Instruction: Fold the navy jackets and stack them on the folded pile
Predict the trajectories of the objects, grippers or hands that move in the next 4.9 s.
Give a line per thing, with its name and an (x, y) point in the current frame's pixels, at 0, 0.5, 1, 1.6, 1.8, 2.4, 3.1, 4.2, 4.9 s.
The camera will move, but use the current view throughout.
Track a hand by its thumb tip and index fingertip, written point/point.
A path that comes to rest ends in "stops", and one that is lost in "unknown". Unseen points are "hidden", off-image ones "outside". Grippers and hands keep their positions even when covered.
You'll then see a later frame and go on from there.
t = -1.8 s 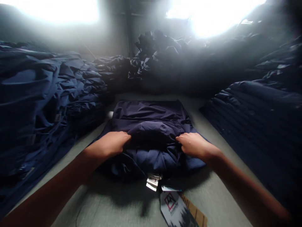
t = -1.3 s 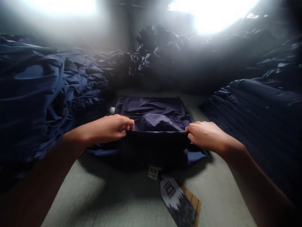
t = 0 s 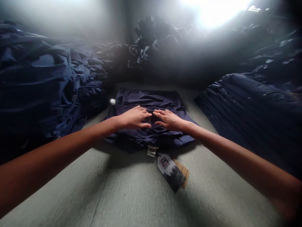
left hand: (150, 127)/(152, 116) (146, 129)/(148, 120) (147, 126)/(148, 126) (150, 141)/(150, 141) (150, 138)/(150, 139) (150, 134)/(152, 136) (152, 138)/(154, 139) (161, 156)/(161, 156) (159, 181)/(162, 176)
right hand: (156, 124)/(151, 113) (156, 128)/(153, 120) (164, 120)/(158, 114) (167, 139)/(159, 132) (165, 145)/(157, 141) (156, 148)/(148, 140) (158, 148)/(155, 149) (170, 137)/(168, 139) (167, 183)/(164, 182)

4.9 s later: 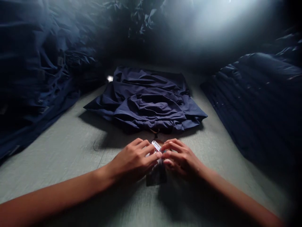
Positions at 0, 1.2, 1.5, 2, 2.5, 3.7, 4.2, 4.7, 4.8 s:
navy jacket with hang tags: (149, 100) (149, 100) (149, 99) (149, 119) (153, 125) (151, 120) (165, 116) (161, 103) (163, 108)
left hand: (156, 160)/(159, 155) (149, 152)/(147, 153) (135, 111)/(138, 105) (137, 145)/(139, 123) (127, 106)/(129, 97) (130, 68)/(124, 68) (129, 60)/(128, 55) (109, 32)/(107, 29) (101, 27)/(99, 24)
right hand: (165, 162)/(161, 161) (166, 156)/(158, 150) (176, 119)/(171, 108) (169, 136)/(166, 123) (189, 116)/(184, 109) unknown

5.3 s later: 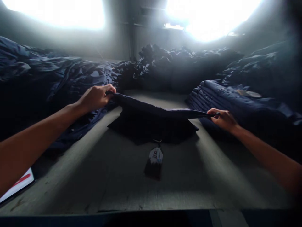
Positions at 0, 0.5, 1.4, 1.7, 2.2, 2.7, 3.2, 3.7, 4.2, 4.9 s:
navy jacket with hang tags: (155, 120) (157, 122) (153, 124) (152, 124) (153, 126) (153, 115) (154, 116) (154, 114) (154, 110) (153, 111)
left hand: (112, 96)/(116, 92) (109, 124)/(114, 122) (136, 119)/(138, 114) (137, 117)/(138, 113) (147, 115)/(148, 111) (148, 106)/(149, 104) (141, 104)/(141, 102) (142, 105)/(142, 103) (144, 122)/(147, 114) (141, 120)/(145, 116)
right hand: (209, 118)/(207, 114) (209, 135)/(201, 133) (172, 121)/(171, 114) (170, 116)/(168, 112) (162, 115)/(161, 111) (163, 105)/(162, 104) (170, 105)/(172, 104) (172, 104)/(171, 103) (166, 124)/(161, 111) (169, 124)/(163, 114)

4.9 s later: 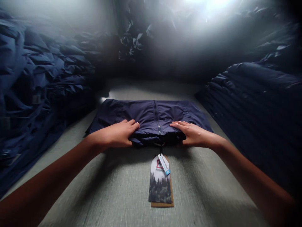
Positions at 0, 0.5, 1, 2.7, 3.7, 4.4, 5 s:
navy jacket with hang tags: (152, 121) (153, 118) (153, 117) outside (150, 146) (150, 132) (149, 131)
left hand: (132, 142)/(138, 131) (127, 133)/(136, 130) (125, 131)/(135, 128) unknown
right hand: (179, 143)/(169, 126) (184, 133)/(173, 126) (185, 132)/(176, 127) (245, 163)/(206, 146) (175, 125)/(173, 116) (170, 113)/(165, 103) (161, 118)/(156, 113)

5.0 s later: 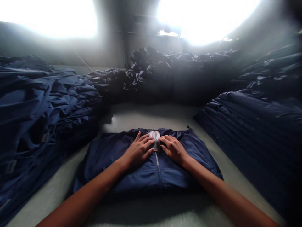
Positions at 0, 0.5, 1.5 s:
left hand: (153, 149)/(158, 142) (152, 148)/(156, 143) (140, 136)/(139, 126)
right hand: (162, 145)/(157, 140) (161, 147)/(154, 141) (175, 134)/(172, 127)

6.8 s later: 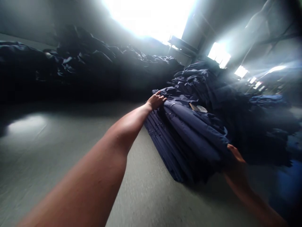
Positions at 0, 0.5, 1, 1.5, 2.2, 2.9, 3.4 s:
navy jacket with hang tags: (193, 120) (184, 115) (188, 118) (173, 106) hidden hidden hidden
left hand: (162, 100)/(165, 100) (155, 99)/(158, 97) (184, 111)/(185, 112) (108, 118)/(118, 111) unknown
right hand: (220, 156)/(217, 146) (212, 143)/(208, 131) (225, 135)/(212, 125) unknown

